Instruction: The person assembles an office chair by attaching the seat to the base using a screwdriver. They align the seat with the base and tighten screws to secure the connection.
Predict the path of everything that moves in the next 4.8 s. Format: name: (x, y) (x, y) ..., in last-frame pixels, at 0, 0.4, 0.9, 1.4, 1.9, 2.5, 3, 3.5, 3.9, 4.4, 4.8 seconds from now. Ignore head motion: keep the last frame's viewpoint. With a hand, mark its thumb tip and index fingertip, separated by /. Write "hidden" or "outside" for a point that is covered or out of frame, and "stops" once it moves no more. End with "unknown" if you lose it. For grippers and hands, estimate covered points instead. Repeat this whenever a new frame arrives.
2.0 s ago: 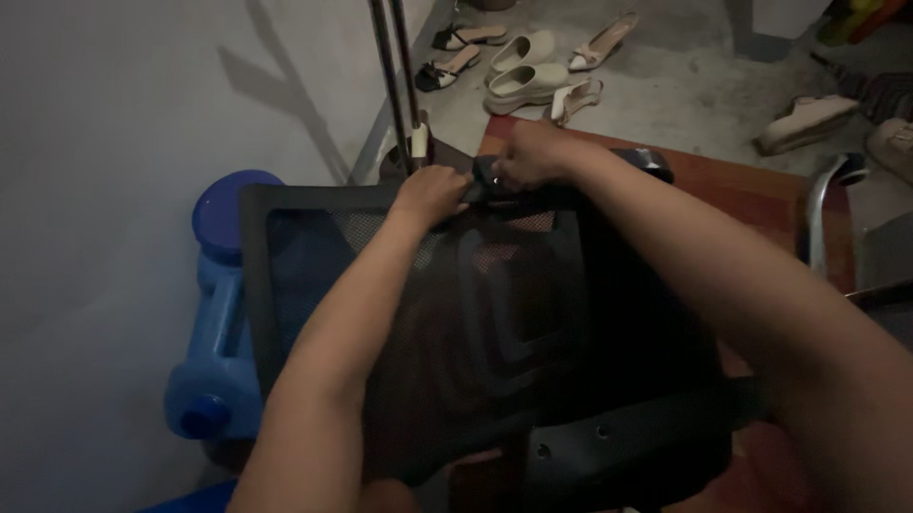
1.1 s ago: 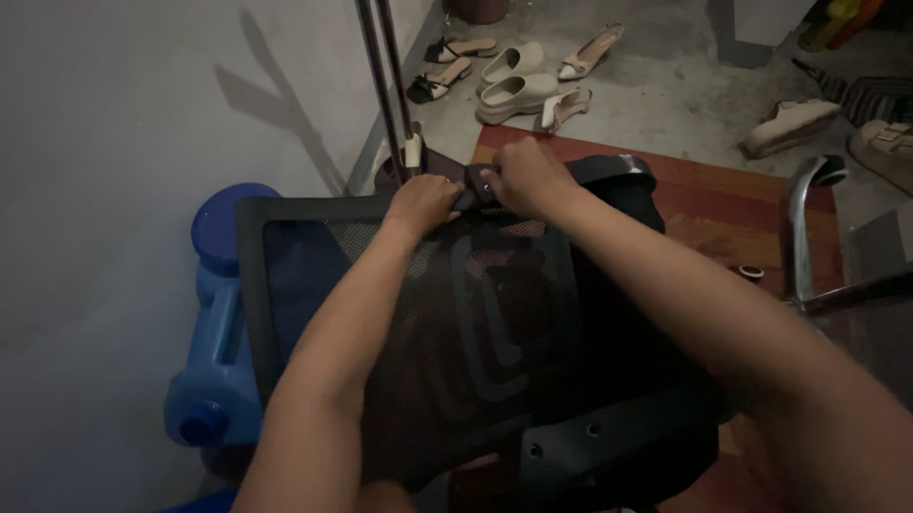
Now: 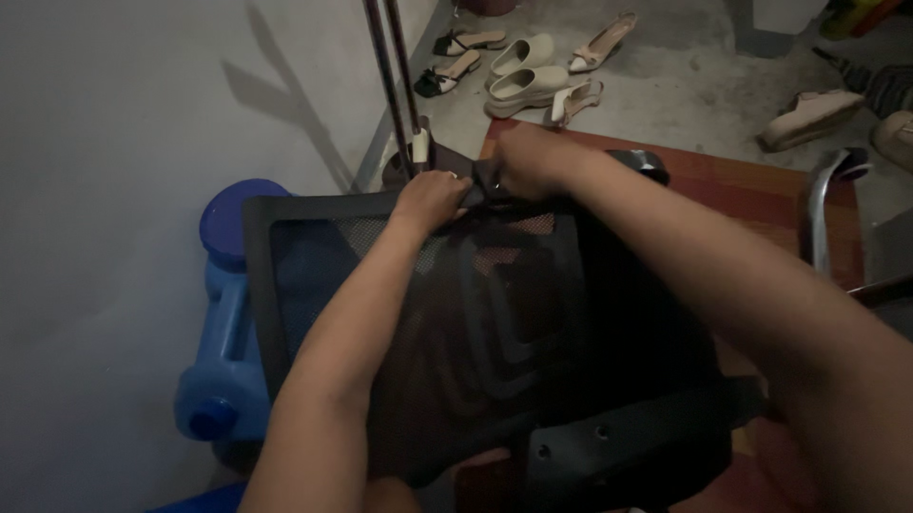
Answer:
right hand: (511, 175)/(518, 174) (524, 210)/(517, 192) (514, 170)/(527, 172) (504, 161)/(506, 162) (509, 172)/(511, 172) (515, 153)/(519, 157) (492, 156)/(479, 147) (490, 159)/(506, 168) (503, 160)/(496, 159) (498, 168)/(481, 164) (506, 166)/(490, 168)

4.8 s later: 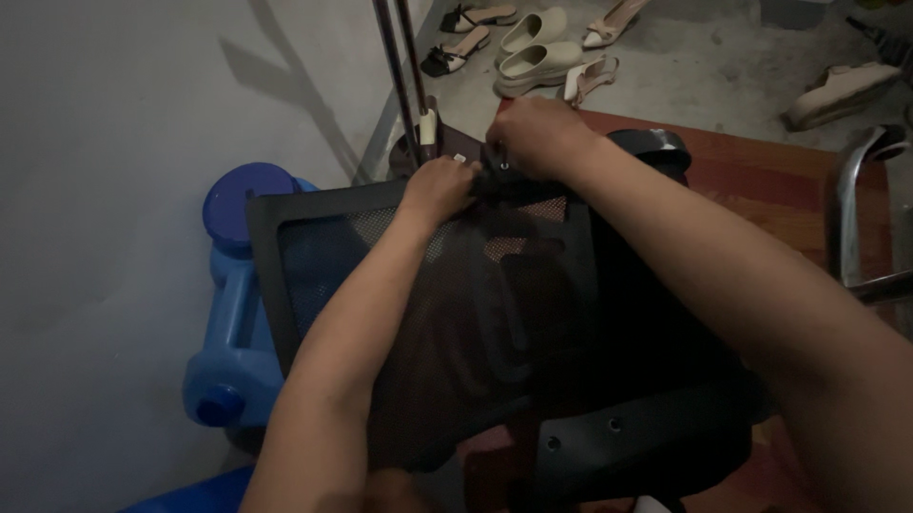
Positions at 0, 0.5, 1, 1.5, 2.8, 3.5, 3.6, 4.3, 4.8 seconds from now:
black mesh chair backrest: (428, 316) (429, 316) (425, 316) (424, 314) (426, 307) (417, 353) (411, 353) (396, 343) (394, 338)
small metal screw: (505, 165) (505, 165) (505, 165) (503, 164) (525, 183) (515, 233) (514, 243) (485, 269) (462, 271)
left hand: (471, 194)/(473, 171) (470, 198)/(471, 171) (468, 196)/(466, 172) (471, 196)/(468, 171) (442, 204)/(449, 183) (429, 259)/(446, 221) (421, 261)/(439, 227) (380, 265)/(357, 208) (377, 263)/(349, 212)
right hand: (516, 148)/(499, 151) (516, 141)/(493, 130) (520, 110)/(515, 119) (507, 175)/(510, 160) (524, 170)/(541, 173) (521, 215)/(527, 227) (520, 222)/(527, 238) (486, 249)/(500, 263) (463, 251)/(477, 259)

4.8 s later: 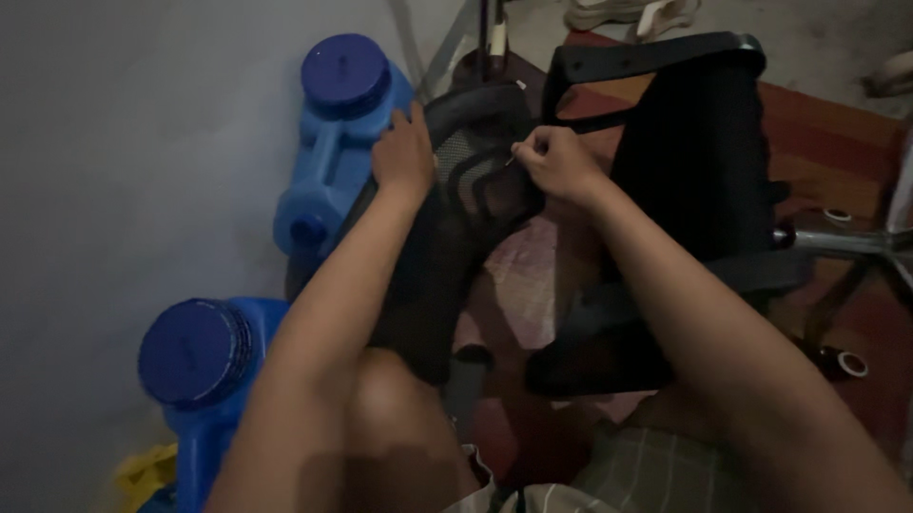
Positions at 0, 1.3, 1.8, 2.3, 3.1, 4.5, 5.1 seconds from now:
black mesh chair backrest: (435, 231) (417, 227) (398, 229) (399, 220) (434, 206) (439, 212) (478, 223)
small metal screw: (511, 160) (484, 164) (444, 175) (459, 169) (521, 148) (479, 153) (575, 146)
left hand: (429, 158)/(411, 102) (412, 193)/(365, 161) (404, 183)/(349, 139) (399, 179)/(353, 136) (433, 146)/(411, 120) (420, 183)/(399, 115) (577, 167)/(572, 149)
right hand: (513, 144)/(525, 157) (484, 145)/(500, 161) (447, 158)/(447, 170) (468, 159)/(478, 179) (526, 132)/(533, 151) (487, 140)/(495, 154) (583, 143)/(587, 153)

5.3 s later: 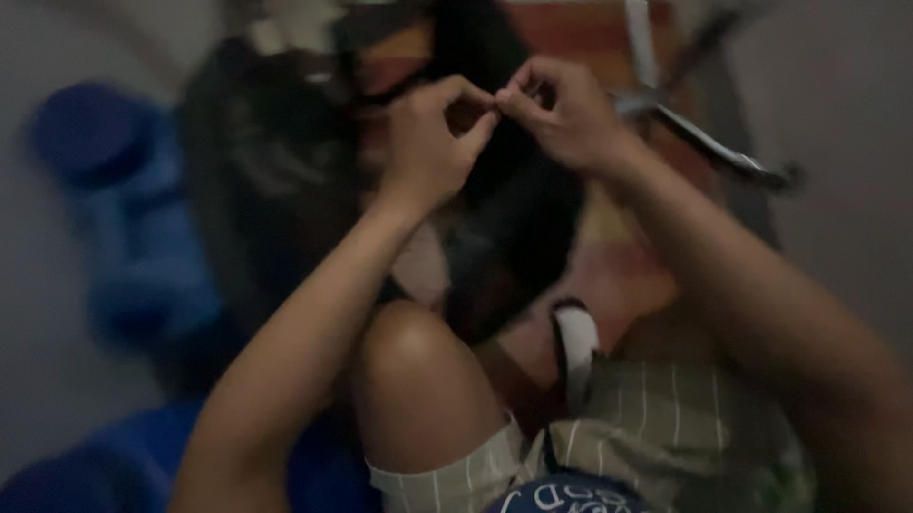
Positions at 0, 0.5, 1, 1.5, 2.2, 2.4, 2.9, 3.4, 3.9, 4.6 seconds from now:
office chair seat with armrests and chrome base: (514, 178) (514, 178) (514, 178) (514, 178) (523, 178) (495, 129) (507, 118) (515, 130) (497, 126) (502, 132)
small metal screw: (496, 100) (757, 233) (726, 252) (726, 252) hidden hidden hidden hidden hidden hidden
left hand: (496, 110)/(490, 102) (774, 237)/(771, 205) (715, 266)/(709, 245) (713, 256)/(724, 232) (551, 146)/(488, 106) (534, 181)/(479, 100) (532, 133)/(494, 70) (565, 110)/(495, 73) (524, 89)/(454, 66) (524, 80)/(490, 59)
right hand: (497, 92)/(507, 97) (780, 252)/(791, 230) (726, 268)/(718, 271) (713, 277)/(704, 272) (603, 85)/(585, 93) (538, 79)/(529, 106) (545, 59)/(536, 95) (656, 111)/(674, 94) (666, 160)/(681, 149) (677, 178)/(696, 172)

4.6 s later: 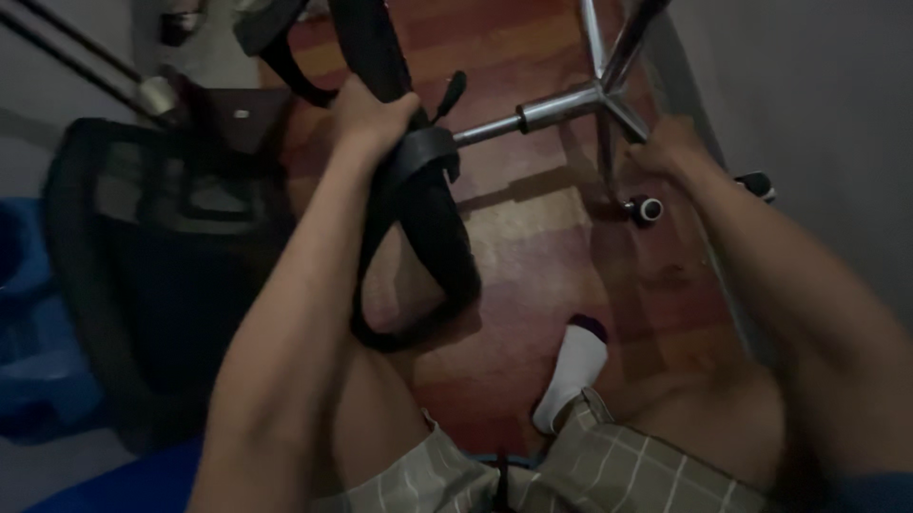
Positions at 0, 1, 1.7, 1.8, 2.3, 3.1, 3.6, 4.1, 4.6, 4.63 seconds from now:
office chair seat with armrests and chrome base: (407, 157) (437, 146) (422, 162) (421, 162) (429, 173) (433, 174) (439, 170) (429, 165) (419, 162) (417, 163)
metal hex key: hidden hidden (489, 133) (491, 131) (522, 161) (486, 191) (480, 199) (470, 208) stops
left hand: (412, 98)/(375, 80) (446, 116)/(414, 90) (478, 158)/(398, 84) (480, 155)/(401, 88) (466, 171)/(403, 122) (456, 220)/(447, 165) (434, 220)/(428, 174) (433, 227)/(439, 187) stops
right hand: (629, 151)/(651, 139) (649, 193)/(670, 180) (491, 103)/(488, 98) (500, 104)/(497, 104) (546, 146)/(539, 142) (511, 186)/(497, 184) (504, 197)/(489, 193) (492, 209)/(485, 208) (489, 210)/(477, 212) (489, 210)/(477, 211)

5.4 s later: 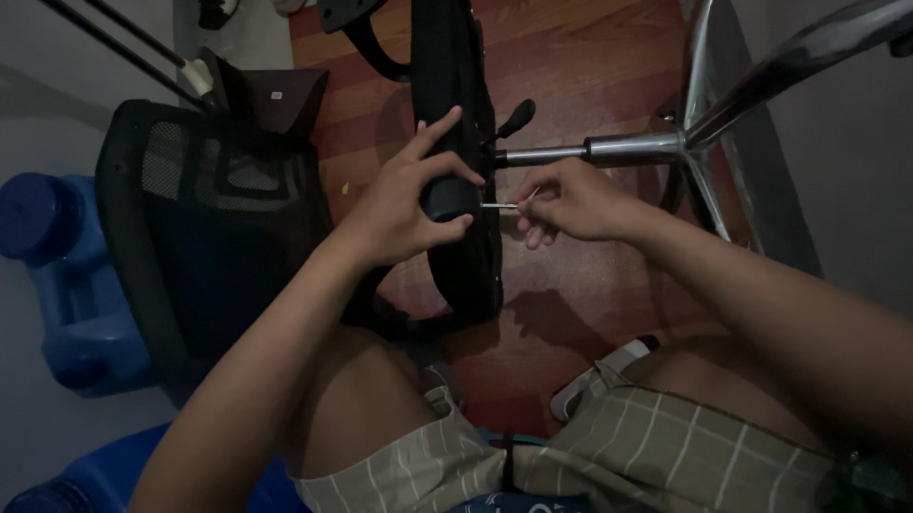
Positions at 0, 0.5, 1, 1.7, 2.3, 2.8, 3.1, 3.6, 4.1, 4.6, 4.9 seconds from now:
right hand: (526, 201)/(518, 207) (521, 206)/(512, 205) (521, 205)/(515, 207) (516, 199)/(530, 229) (514, 198)/(534, 237) (515, 219)/(536, 228) (521, 228)/(529, 224) (515, 216)/(517, 233) (537, 214)/(539, 212) (523, 190)/(524, 201) (530, 194)/(528, 216)

